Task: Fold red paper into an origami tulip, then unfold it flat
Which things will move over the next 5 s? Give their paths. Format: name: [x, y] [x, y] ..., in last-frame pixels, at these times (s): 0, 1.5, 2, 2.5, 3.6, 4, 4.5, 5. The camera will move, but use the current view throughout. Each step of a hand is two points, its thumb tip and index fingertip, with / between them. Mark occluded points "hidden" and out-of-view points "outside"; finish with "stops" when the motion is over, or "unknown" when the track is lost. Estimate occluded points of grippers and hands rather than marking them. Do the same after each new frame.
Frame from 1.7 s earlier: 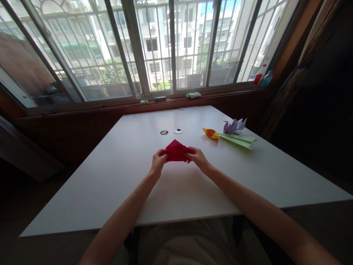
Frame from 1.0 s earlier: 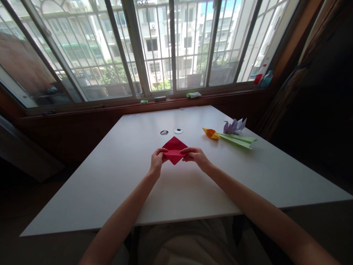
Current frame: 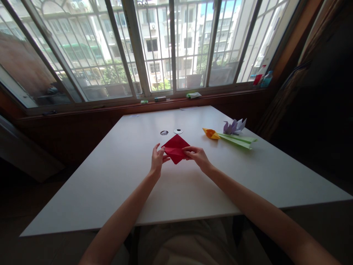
left hand: [165, 148]/[162, 144] [172, 153]/[171, 151] [176, 157]/[176, 152] [175, 155]/[173, 150] [172, 152]/[170, 148] [170, 151]/[168, 147] [171, 151]/[169, 148] [173, 153]/[171, 148]
right hand: [184, 151]/[182, 150] [182, 155]/[182, 143] [182, 155]/[181, 153] [182, 152]/[181, 150] [189, 146]/[186, 149] [188, 149]/[186, 145] stops

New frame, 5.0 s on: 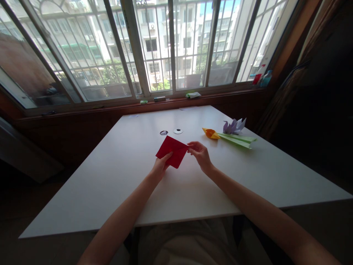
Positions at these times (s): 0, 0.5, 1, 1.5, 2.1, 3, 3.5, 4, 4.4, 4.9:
red origami paper: [172, 151] [172, 151] [173, 151] [172, 150] [172, 150] [176, 144] [176, 146] [176, 147] stops
left hand: [172, 153]/[171, 149] [172, 152]/[171, 148] [173, 152]/[172, 149] [172, 152]/[171, 148] [173, 153]/[171, 148] [166, 148]/[166, 149] [170, 151]/[170, 151] [170, 151]/[169, 149] [170, 151]/[166, 146] [173, 153]/[173, 151]

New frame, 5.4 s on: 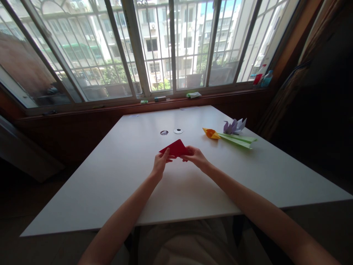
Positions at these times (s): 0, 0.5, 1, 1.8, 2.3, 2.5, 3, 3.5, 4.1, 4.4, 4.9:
red origami paper: [176, 149] [177, 148] [172, 147] [169, 146] [177, 150] [179, 154] [180, 150] [180, 151] [178, 151] stops
left hand: [170, 149]/[173, 150] [177, 155]/[176, 153] [173, 154]/[173, 151] [170, 151]/[170, 151] [174, 153]/[175, 153] [174, 153]/[174, 152] [181, 160]/[177, 151] [180, 161]/[180, 149] [178, 159]/[176, 150] stops
right hand: [181, 157]/[181, 152] [181, 157]/[181, 151] [182, 155]/[182, 150] [184, 152]/[183, 149] [184, 151]/[180, 151] [182, 156]/[178, 152] [182, 154]/[180, 151] [180, 157]/[178, 152] [180, 158]/[180, 157] [180, 159]/[180, 159] [181, 157]/[183, 161]

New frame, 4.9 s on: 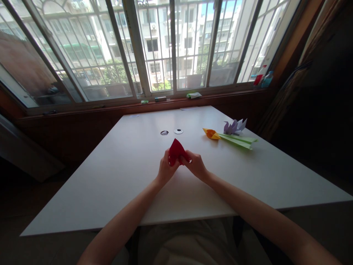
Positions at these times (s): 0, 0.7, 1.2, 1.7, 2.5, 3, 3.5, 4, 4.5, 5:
right hand: [182, 157]/[184, 161] [182, 157]/[184, 152] [180, 159]/[183, 160] [181, 159]/[183, 159] [185, 158]/[179, 152] [184, 159]/[179, 159] [183, 159]/[179, 159] [183, 162]/[181, 162] [180, 158]/[183, 156] [183, 155]/[187, 145]

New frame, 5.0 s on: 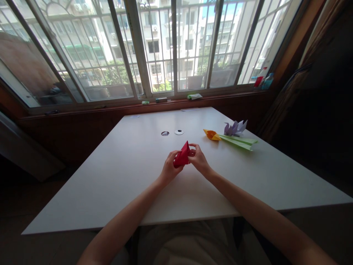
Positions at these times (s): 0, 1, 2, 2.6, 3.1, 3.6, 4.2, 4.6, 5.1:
red origami paper: [183, 155] [181, 155] [177, 157] [178, 159] [179, 164] [179, 164] [180, 154] [182, 153] [180, 151]
left hand: [183, 165]/[183, 152] [179, 155]/[180, 149] [178, 160]/[180, 153] [179, 163]/[182, 158] [181, 159]/[185, 158] [180, 159]/[185, 157] [180, 162]/[180, 148] [181, 164]/[182, 147] [179, 159]/[178, 145]
right hand: [184, 156]/[188, 146] [184, 156]/[183, 156] [184, 158]/[178, 151] [185, 160]/[183, 156] [187, 157]/[185, 159] [187, 158]/[186, 161] [183, 158]/[184, 158] [183, 157]/[187, 155] [183, 155]/[188, 152]

